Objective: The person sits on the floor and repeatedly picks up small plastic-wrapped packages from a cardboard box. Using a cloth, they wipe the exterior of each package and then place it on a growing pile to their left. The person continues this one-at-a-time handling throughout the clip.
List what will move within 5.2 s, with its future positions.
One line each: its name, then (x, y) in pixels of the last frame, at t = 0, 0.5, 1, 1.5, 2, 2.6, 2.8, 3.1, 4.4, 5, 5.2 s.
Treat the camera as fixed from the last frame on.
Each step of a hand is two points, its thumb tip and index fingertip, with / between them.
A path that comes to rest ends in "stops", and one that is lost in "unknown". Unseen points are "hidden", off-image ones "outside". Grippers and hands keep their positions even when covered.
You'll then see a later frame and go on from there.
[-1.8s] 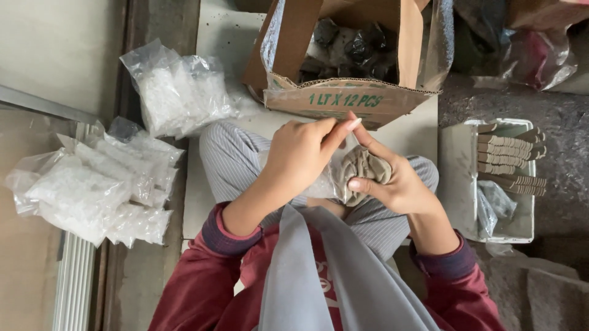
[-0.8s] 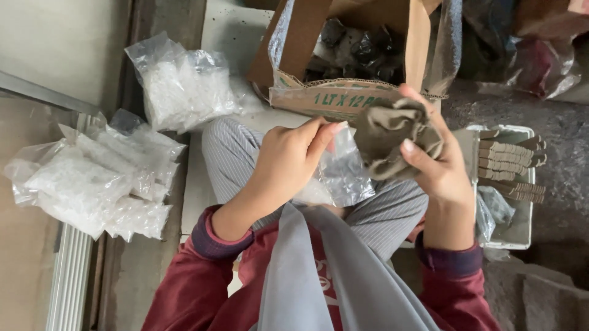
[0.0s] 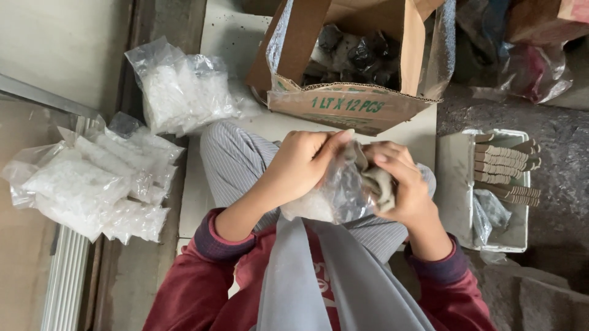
khaki wiping cloth: (375, 180) (380, 210) (320, 177) (328, 190) (338, 165) (377, 164) (361, 159) (360, 165) (369, 157) (349, 184) (344, 188)
clear plastic packet of white granules: (324, 195) (316, 195) (313, 172) (298, 189) (306, 160) (298, 130) (299, 126) (304, 126) (297, 129) (282, 124) (297, 126)
left hand: (342, 134)/(330, 167) (340, 136)/(330, 165) (300, 153)/(312, 157) (274, 151)/(306, 161) (250, 105)/(281, 127) (279, 126)/(301, 103) (291, 116)/(296, 103) (293, 121)/(297, 104) (277, 133)/(283, 124) (265, 129)/(266, 110) (278, 126)/(277, 104)
right hand: (357, 194)/(375, 158) (358, 216)/(364, 193) (347, 218)/(328, 159) (332, 195)/(307, 162) (334, 144)/(325, 146) (371, 143)/(378, 139) (347, 140)/(353, 137) (332, 152)/(338, 148) (336, 145)/(341, 138) (316, 159)/(321, 152) (312, 161)/(316, 153)

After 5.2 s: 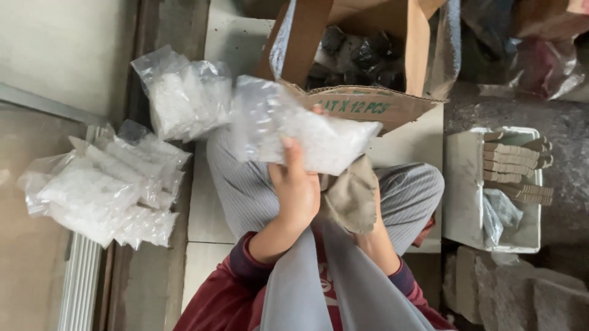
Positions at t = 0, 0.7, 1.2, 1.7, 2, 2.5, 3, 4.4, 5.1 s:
khaki wiping cloth: (352, 194) (357, 186) (403, 169) (370, 174) (443, 146) (282, 188) (133, 183) (227, 179) (227, 179)
clear plastic packet of white granules: (304, 133) (334, 155) (348, 166) (331, 205) (328, 191) (243, 135) (108, 169) (80, 191) (80, 191)
left hand: (285, 135)/(284, 112) (326, 161)/(327, 176) (328, 154)/(328, 173) (349, 174)/(342, 182) (314, 169)/(313, 167) (185, 160)/(186, 148) (38, 203)/(24, 182) (361, 112)/(362, 100) (352, 113)/(361, 96)
right hand: (319, 168)/(323, 160) (354, 165)/(358, 156) (392, 168)/(390, 165) (377, 176)/(359, 167) (431, 152)/(427, 131) (255, 187)/(250, 181) (109, 196)/(42, 181) (388, 38)/(378, 31) (340, 69)/(338, 67)

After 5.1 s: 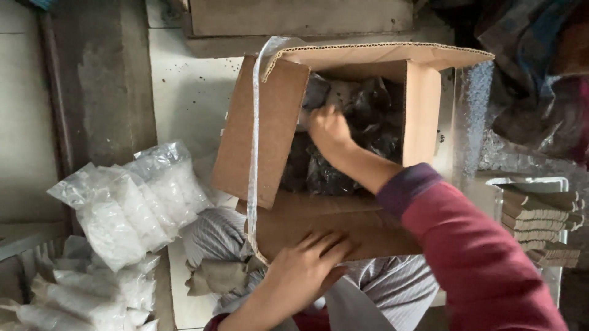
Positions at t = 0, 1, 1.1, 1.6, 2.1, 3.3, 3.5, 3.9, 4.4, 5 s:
khaki wiping cloth: (219, 276) (219, 276) (219, 276) (230, 270) outside (328, 276) (305, 314) (336, 268) (370, 274) (308, 327)
clear plastic packet of white granules: hidden outside outside outside outside (295, 329) outside outside (316, 324) outside
left hand: (342, 266)/(353, 243) outside/(280, 311) outside outside outside outside/(293, 323) outside/(263, 325) outside outside outside
right hand: (324, 124)/(321, 119) outside outside (236, 316)/(225, 308) outside outside outside outside/(336, 323) outside outside

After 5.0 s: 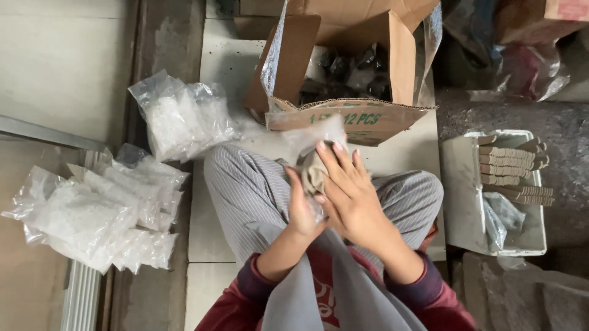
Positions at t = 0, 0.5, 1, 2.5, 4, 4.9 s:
khaki wiping cloth: (316, 172) (330, 155) (343, 128) (367, 173) (435, 202) (383, 204)
clear plastic packet of white granules: (315, 152) (299, 147) (313, 153) (332, 182) (346, 177) (346, 195)
left hand: (285, 160)/(320, 142) (311, 163)/(328, 138) (293, 152)/(305, 126) (341, 164)/(336, 169) (347, 172)/(342, 169) (327, 210)/(364, 178)
right hand: (317, 188)/(311, 162) (330, 176)/(332, 143) (351, 141)/(346, 110) (362, 161)/(362, 168) (433, 199)/(429, 169) (382, 187)/(379, 183)

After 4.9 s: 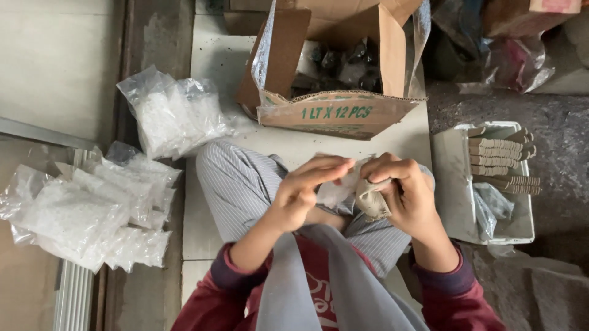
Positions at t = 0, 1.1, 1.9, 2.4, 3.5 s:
khaki wiping cloth: (373, 195) (349, 199) (351, 195) (355, 191) (348, 178)
clear plastic packet of white granules: (337, 187) (329, 209) (320, 206) (322, 194) (317, 193)
left hand: (318, 200)/(354, 169) (342, 191)/(339, 216) (339, 179)/(336, 197) (330, 157)/(334, 161) (330, 157)/(314, 175)
right hand: (372, 178)/(369, 175) (357, 247)/(357, 165) (336, 200)/(341, 184) (343, 185)/(349, 186) (336, 196)/(348, 141)

